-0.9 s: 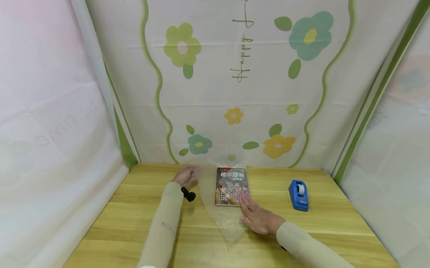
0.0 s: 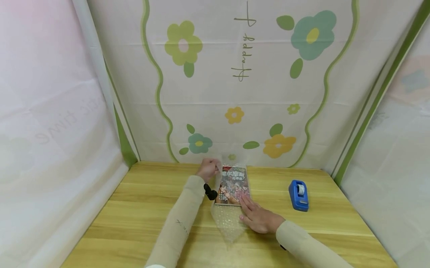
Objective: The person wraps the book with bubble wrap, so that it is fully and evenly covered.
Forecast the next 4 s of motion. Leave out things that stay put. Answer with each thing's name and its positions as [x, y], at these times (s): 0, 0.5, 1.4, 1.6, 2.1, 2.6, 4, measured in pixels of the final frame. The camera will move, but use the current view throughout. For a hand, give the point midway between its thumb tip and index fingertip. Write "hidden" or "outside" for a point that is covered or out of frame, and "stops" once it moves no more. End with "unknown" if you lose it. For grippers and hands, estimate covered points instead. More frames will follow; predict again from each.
left hand: [218, 165] [225, 171] [231, 177] [232, 181] [233, 185] [234, 186] [233, 189]

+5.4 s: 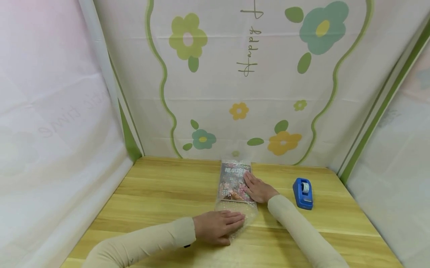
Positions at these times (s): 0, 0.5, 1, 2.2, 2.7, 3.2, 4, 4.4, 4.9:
clear bubble wrap sheet: [235, 194] [235, 194] [235, 188] [237, 185] [237, 185] stops
left hand: [239, 234] [240, 229] [240, 217] [230, 177] [234, 179] [233, 178] [233, 172] [239, 197] [242, 204]

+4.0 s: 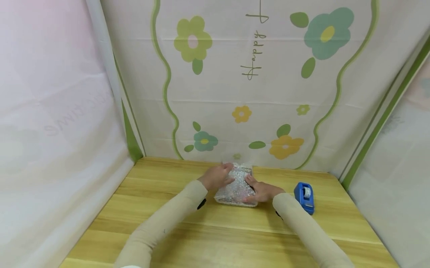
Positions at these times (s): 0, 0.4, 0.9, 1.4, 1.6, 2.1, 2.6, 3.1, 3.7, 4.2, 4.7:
left hand: [234, 175] [240, 201] [243, 208] [243, 208] unknown
right hand: [245, 189] [245, 189] [245, 189] [245, 189] [245, 189] [244, 189] [244, 189] [244, 190] [244, 190] [244, 187] [245, 171]

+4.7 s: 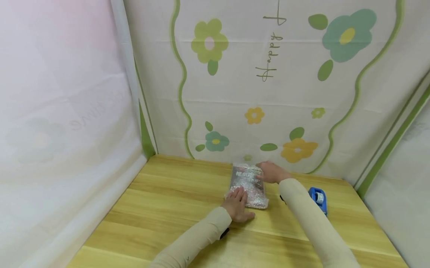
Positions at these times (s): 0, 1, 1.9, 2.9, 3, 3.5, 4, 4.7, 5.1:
right hand: [256, 172] [253, 148] [251, 159] [250, 180] [250, 181] [249, 185] [249, 187] [249, 190] [250, 195]

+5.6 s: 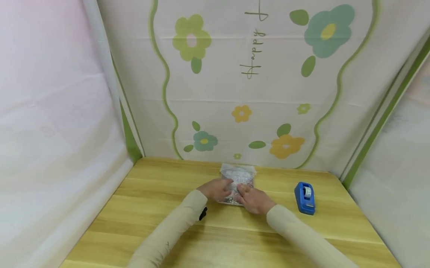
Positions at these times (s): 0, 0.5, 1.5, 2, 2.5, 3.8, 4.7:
right hand: [238, 193] [238, 194] [240, 189] [260, 181] [294, 180] [314, 210] [315, 207]

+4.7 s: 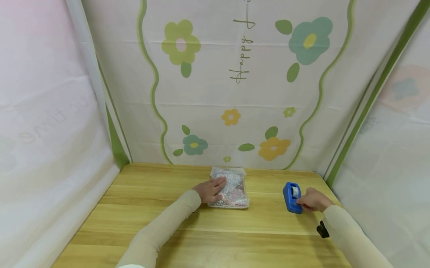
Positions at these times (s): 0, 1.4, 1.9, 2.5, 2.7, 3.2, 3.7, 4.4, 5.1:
strip of clear tape: [297, 199] [297, 198] [298, 202] [299, 205] [299, 205] [299, 209] stops
right hand: [302, 206] [301, 204] [301, 209] [301, 213] [301, 215] [302, 219] [300, 221] [302, 215] [303, 213]

